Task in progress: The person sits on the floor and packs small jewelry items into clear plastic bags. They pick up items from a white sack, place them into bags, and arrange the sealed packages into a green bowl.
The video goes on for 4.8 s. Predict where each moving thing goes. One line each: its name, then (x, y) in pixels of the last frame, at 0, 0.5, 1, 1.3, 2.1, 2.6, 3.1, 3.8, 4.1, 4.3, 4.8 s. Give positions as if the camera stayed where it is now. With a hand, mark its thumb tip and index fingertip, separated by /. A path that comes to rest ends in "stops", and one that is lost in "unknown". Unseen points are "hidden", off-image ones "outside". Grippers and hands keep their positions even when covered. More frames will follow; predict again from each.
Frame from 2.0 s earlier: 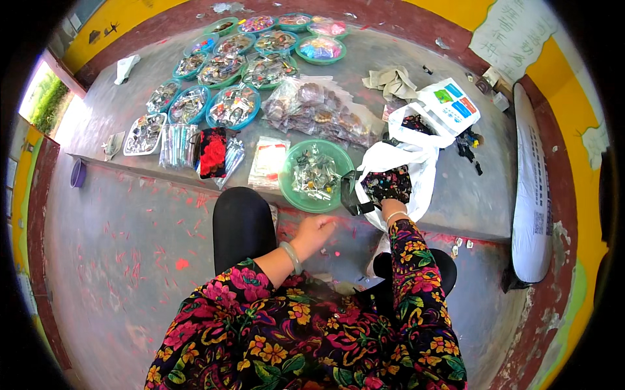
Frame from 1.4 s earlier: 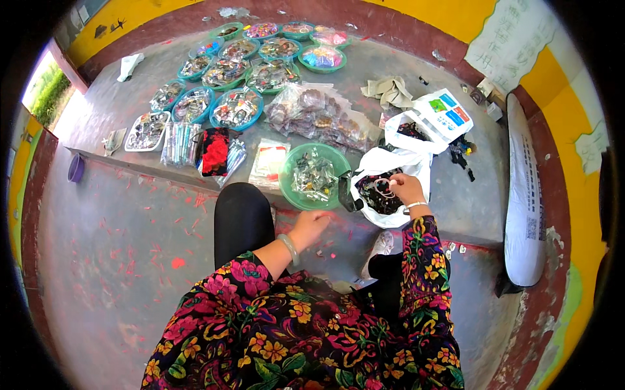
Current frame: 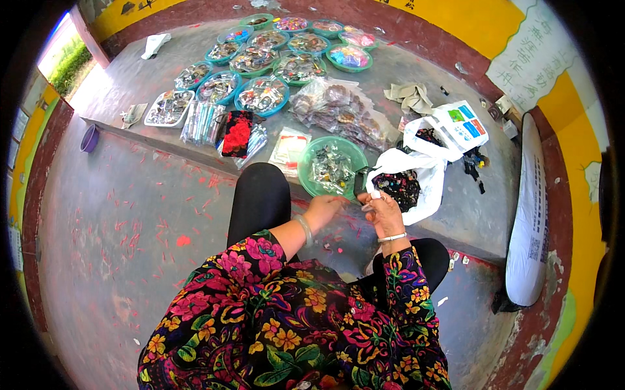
pink hair tie with white bead: (371, 200) (368, 209) (367, 199) (366, 199) (359, 206) (356, 213) (349, 215) (353, 206) (356, 207) (356, 209) (353, 211)
left hand: (340, 202)/(347, 203) (340, 203)/(346, 204) (340, 203)/(346, 204) (342, 204)/(348, 206) (343, 206)/(347, 208) (347, 212)/(350, 211) (347, 215)/(352, 221) (343, 203)/(351, 207) (350, 213)/(357, 212) (353, 222)/(358, 215) (351, 224)/(354, 218)
right hand: (371, 195)/(366, 194) (368, 194)/(358, 201) (365, 202)/(363, 204) (363, 203)/(358, 200) (356, 206)/(356, 206) (353, 213)/(357, 213) (353, 221)/(351, 220) (362, 213)/(358, 205) (358, 218)/(354, 211) (357, 219)/(353, 212) (356, 224)/(349, 217)

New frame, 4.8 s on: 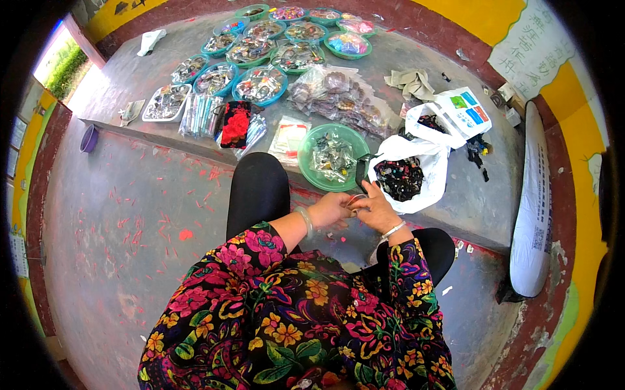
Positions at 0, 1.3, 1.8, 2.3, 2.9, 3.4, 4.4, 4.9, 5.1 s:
pink hair tie with white bead: (355, 200) (351, 199) (353, 205) (355, 205) (357, 209) (353, 212) (356, 202) stops
right hand: (359, 213)/(352, 206) (360, 205)/(357, 197) (358, 212)/(358, 209) (363, 209)/(362, 211) (361, 219)/(354, 216) (358, 224)/(350, 222) (368, 204)/(362, 198) (360, 210)/(354, 210) (359, 205)/(355, 208)

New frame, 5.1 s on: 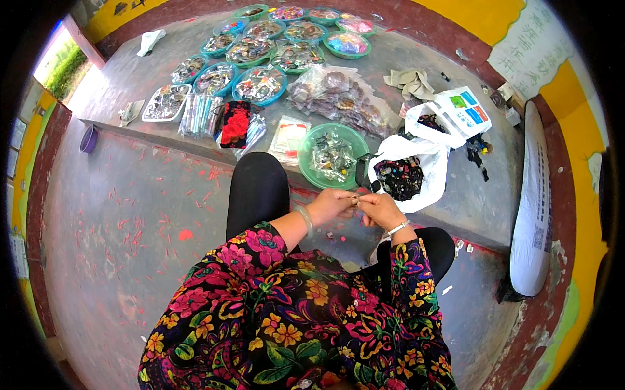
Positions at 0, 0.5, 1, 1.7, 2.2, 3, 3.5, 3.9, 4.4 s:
small clear plastic bag: (354, 202) (357, 199) (356, 200) (356, 200) (358, 203) (355, 208) (351, 191) (346, 184) (347, 184)
left hand: (356, 200)/(362, 201) (355, 197)/(361, 199) (356, 197)/(362, 201) (355, 200)/(360, 202) (358, 203)/(363, 202) (356, 206)/(360, 205) (352, 190)/(360, 189) (346, 184)/(352, 184) (346, 185)/(352, 187)
right hand: (359, 204)/(355, 207) (370, 197)/(363, 191) (367, 198)/(363, 193) (365, 198)/(363, 194) (365, 200)/(366, 199) (360, 213)/(357, 216) (357, 196)/(356, 191) (360, 190)/(363, 183) (356, 190)/(357, 191)

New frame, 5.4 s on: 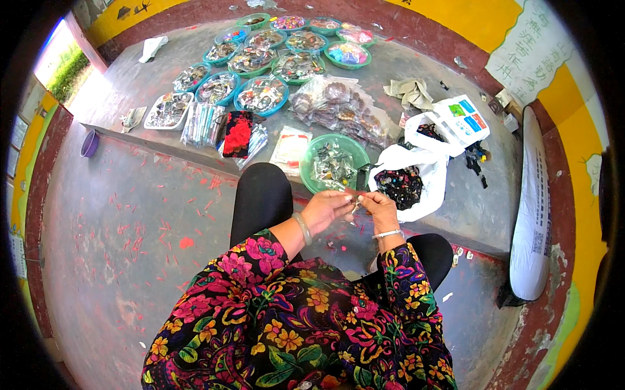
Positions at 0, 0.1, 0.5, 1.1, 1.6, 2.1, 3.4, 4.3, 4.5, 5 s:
pink hair tie with white bead: (353, 207) (355, 208) (355, 208) hidden hidden hidden hidden hidden (346, 201) (332, 195)
small clear plastic bag: (353, 206) (354, 207) (355, 206) (353, 206) (353, 206) (354, 207) (354, 210) (354, 206) (346, 199) (333, 190)
left hand: (346, 196)/(351, 195) (346, 196)/(353, 195) (346, 195)/(354, 197) (351, 203)/(358, 206) (352, 211)/(357, 204) (351, 211)/(356, 206) (352, 214)/(356, 209) (350, 209)/(353, 206) (345, 195)/(350, 197) (329, 183)/(335, 184)
right hand: (361, 197)/(360, 198) (363, 196)/(362, 197) (370, 193)/(367, 198) (359, 201)/(360, 199) (360, 206)/(361, 206) (360, 207)/(361, 206) (361, 208)/(362, 208) (364, 205)/(366, 205) (375, 195)/(374, 196) (356, 218)/(355, 215)

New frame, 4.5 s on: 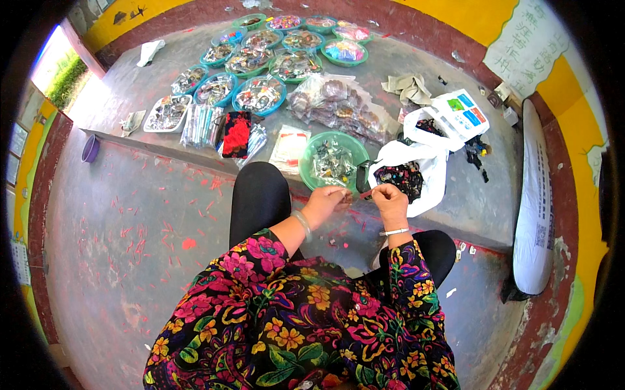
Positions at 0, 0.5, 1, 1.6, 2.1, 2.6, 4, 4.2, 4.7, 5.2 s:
pink hair tie with white bead: (346, 198) (331, 192) (331, 192) (331, 191) (332, 196) (344, 207) (357, 237) (357, 240) (356, 239) (355, 231)
small clear plastic bag: (346, 196) (332, 187) (331, 188) (333, 188) (333, 194) (345, 204) (356, 236) (355, 239) (354, 238) (356, 227)
left hand: (344, 192)/(350, 193) (328, 180)/(334, 181) (327, 180)/(334, 182) (327, 179)/(334, 181) (329, 182)/(338, 186) (337, 188)/(347, 193) (354, 221)/(361, 225) (352, 219)/(359, 222) (352, 218)/(359, 219) (350, 214)/(355, 219)
right hand: (374, 191)/(374, 192) (356, 215)/(355, 212) (361, 213)/(354, 202) (359, 219)/(353, 201) (457, 299)/(461, 292) (457, 260)/(456, 251) (367, 227)/(365, 220) (369, 229)/(365, 223) (369, 229)/(364, 224) (375, 223)/(371, 211)

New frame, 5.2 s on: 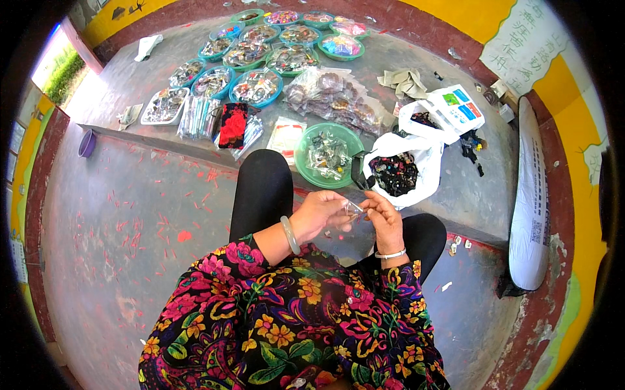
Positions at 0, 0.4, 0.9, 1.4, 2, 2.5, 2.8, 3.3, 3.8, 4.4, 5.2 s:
left hand: (344, 201)/(349, 206) (348, 205)/(353, 210) (352, 206)/(354, 209) (351, 208)/(354, 213) (334, 188)/(338, 191) (347, 200)/(350, 201) (358, 216)/(358, 218) (356, 218)/(356, 218) (355, 221)/(353, 221) (357, 220)/(358, 220) (355, 221)/(354, 224)
right hand: (369, 210)/(365, 198) (360, 213)/(360, 213) (363, 211)/(361, 211) (362, 212)/(362, 212) (354, 210)/(349, 212) (359, 209)/(356, 210) (365, 206)/(362, 207) (362, 210)/(361, 209) (358, 211)/(359, 211) (368, 205)/(363, 209) (362, 209)/(360, 209)

